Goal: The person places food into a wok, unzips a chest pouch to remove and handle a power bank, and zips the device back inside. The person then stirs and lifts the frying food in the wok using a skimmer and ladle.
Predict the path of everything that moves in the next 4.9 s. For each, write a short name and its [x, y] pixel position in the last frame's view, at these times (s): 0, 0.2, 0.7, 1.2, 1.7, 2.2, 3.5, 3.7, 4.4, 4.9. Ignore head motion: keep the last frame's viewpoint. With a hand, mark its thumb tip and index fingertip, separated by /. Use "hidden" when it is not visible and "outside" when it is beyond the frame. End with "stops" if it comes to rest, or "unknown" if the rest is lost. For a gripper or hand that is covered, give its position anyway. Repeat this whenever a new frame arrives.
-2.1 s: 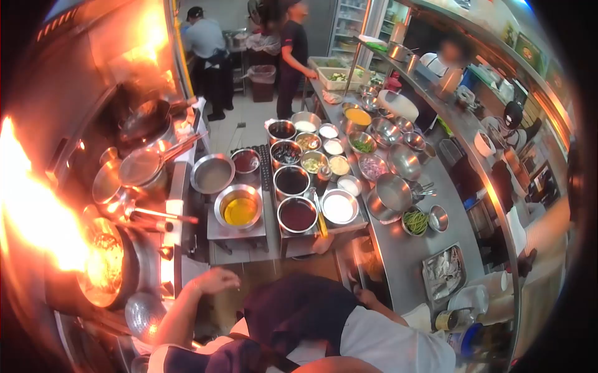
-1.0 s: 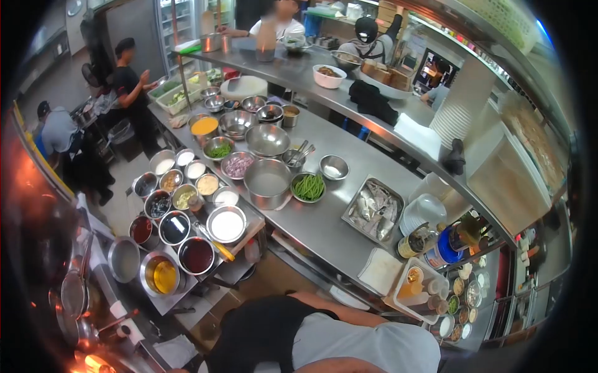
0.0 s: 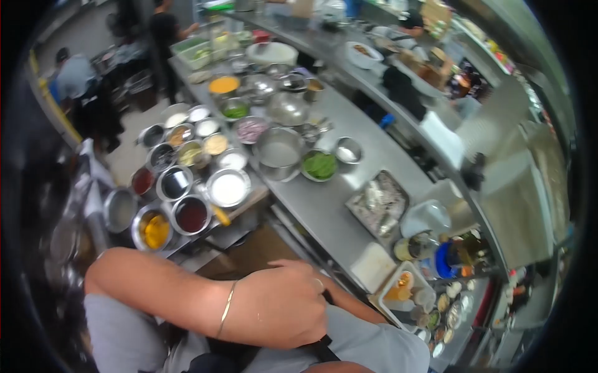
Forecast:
left hand: [289, 320]/[284, 310] [267, 343]/[284, 310] [189, 312]/[206, 280] [179, 313]/[192, 292] [174, 274]/[176, 271] [232, 298]/[228, 290] [190, 325]/[194, 303] [189, 322]/[193, 302] [181, 301]/[182, 289] [183, 296]/[188, 283]
right hand: [278, 274]/[273, 270] [288, 267]/[282, 261] outside/[316, 369] [323, 372]/[323, 344] [277, 355]/[267, 341] [236, 306]/[230, 296] [259, 360]/[245, 359] [263, 357]/[248, 359] [252, 334]/[229, 319] [272, 351]/[250, 347]

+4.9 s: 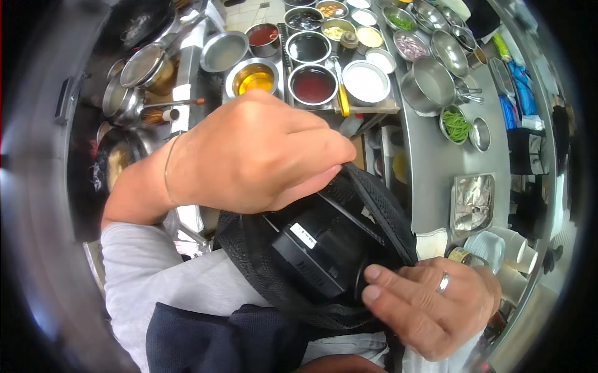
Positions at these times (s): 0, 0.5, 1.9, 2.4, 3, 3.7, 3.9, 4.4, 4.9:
gray power bank: hidden hidden [392, 235] [394, 221] [369, 225] [365, 233] [355, 235] [405, 156] [397, 169]
left hand: [323, 166]/[355, 152] [350, 200]/[375, 187] [333, 267]/[359, 233] [356, 248]/[395, 181] [347, 191]/[371, 179] [341, 180]/[311, 191] [351, 176]/[317, 185] [349, 169]/[336, 187] [352, 193]/[365, 183]
right hand: [387, 304]/[375, 289] [420, 280]/[431, 245] [398, 263]/[417, 224] [405, 255]/[417, 214] [389, 260]/[397, 213] [394, 268]/[404, 207] [391, 266]/[386, 206] [406, 228]/[383, 162] [383, 230]/[393, 167]

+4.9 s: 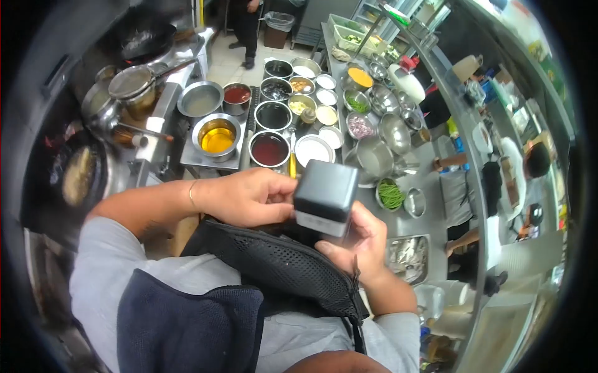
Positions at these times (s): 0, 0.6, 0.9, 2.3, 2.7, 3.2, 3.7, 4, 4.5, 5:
gray power bank: [325, 203] [307, 207] [348, 214] [306, 188] [299, 195] [296, 206] [292, 205] [293, 205] [296, 206] [311, 205]
left hand: [293, 217]/[303, 214] [282, 246]/[314, 183] [327, 220]/[341, 185] [294, 178]/[309, 156] [288, 219]/[290, 178] [284, 229]/[286, 187] [282, 228]/[285, 186] [281, 228]/[285, 186] [284, 229]/[291, 185] [293, 238]/[308, 186]
right hand: [315, 244]/[323, 203] [303, 259]/[304, 209] [326, 249]/[319, 207] [352, 190]/[308, 189] [305, 221]/[324, 177] [307, 226]/[327, 179] [307, 225]/[329, 177] [308, 228]/[329, 177] [313, 227]/[332, 177] [336, 210]/[334, 173]

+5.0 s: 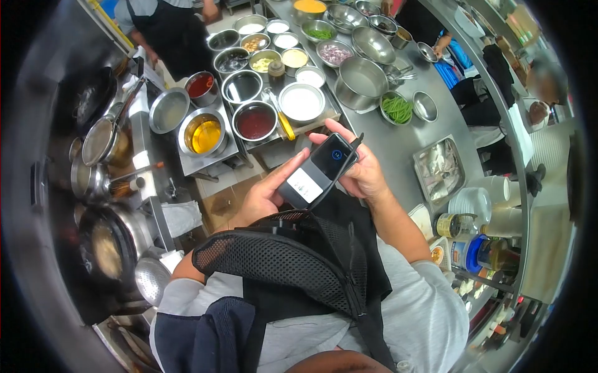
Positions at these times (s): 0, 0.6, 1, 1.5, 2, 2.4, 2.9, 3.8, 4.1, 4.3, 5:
gray power bank: [317, 172] [313, 170] [336, 154] [325, 202] [308, 229] [301, 217] [334, 223] [346, 211] [346, 211] [346, 211] [365, 229]
left hand: [313, 217]/[304, 152] [308, 215]/[301, 155] [242, 196]/[274, 167] [261, 206]/[266, 202] [282, 175]/[289, 165] [285, 183]/[294, 171] [309, 225]/[323, 194] [261, 257]/[262, 236] [302, 238]/[309, 191] [359, 237]/[373, 178] [349, 276]/[337, 254]
right hand: [345, 167]/[326, 122] [347, 164]/[327, 120] [355, 182]/[367, 122] [360, 217]/[371, 153] [335, 237]/[330, 228] [356, 222]/[316, 204] [453, 266]/[408, 214] [412, 210]/[414, 200] [425, 232]/[418, 219] [420, 244]/[412, 233] [424, 276]/[422, 266]

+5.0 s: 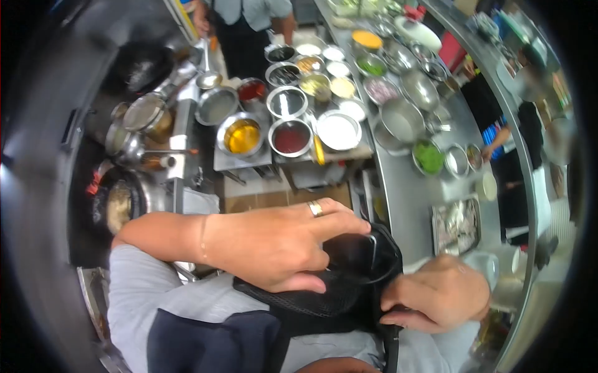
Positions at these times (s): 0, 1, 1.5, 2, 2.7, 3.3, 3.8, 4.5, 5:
left hand: [318, 291]/[313, 268] [371, 257]/[368, 267] [329, 226]/[330, 240] [295, 220]/[299, 220] [233, 227]/[235, 229] [247, 247]/[280, 241] [208, 283]/[241, 271] [190, 280]/[195, 285] [217, 241]/[220, 236]
right hand: [390, 317]/[392, 306] [406, 251]/[404, 245] [413, 317]/[411, 316] [339, 270]/[370, 239] [340, 251]/[353, 237] [395, 334]/[406, 302] [428, 325]/[417, 299] [371, 304]/[354, 309] [329, 308]/[282, 312]

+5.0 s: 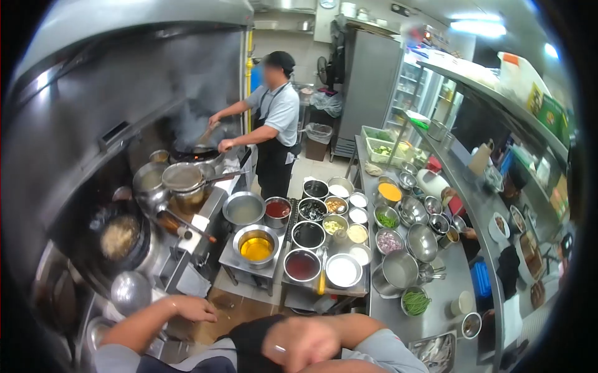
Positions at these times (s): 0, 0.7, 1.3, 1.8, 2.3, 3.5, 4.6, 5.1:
folded white cloth: outside outside outside [393, 339] [382, 372] hidden hidden hidden
left hand: [216, 322]/[218, 319] [259, 315]/[260, 308] [264, 331]/[263, 329] [267, 335]/[266, 332] [267, 324]/[266, 327] outside [215, 318]/[216, 309] [87, 273]/[85, 260]
right hand: [334, 371]/outside [315, 351]/[295, 311] outside/[393, 372] [381, 335]/[399, 328] [376, 364]/[394, 364] [315, 325]/[318, 311] [287, 318]/[284, 305] [243, 283]/[238, 273]

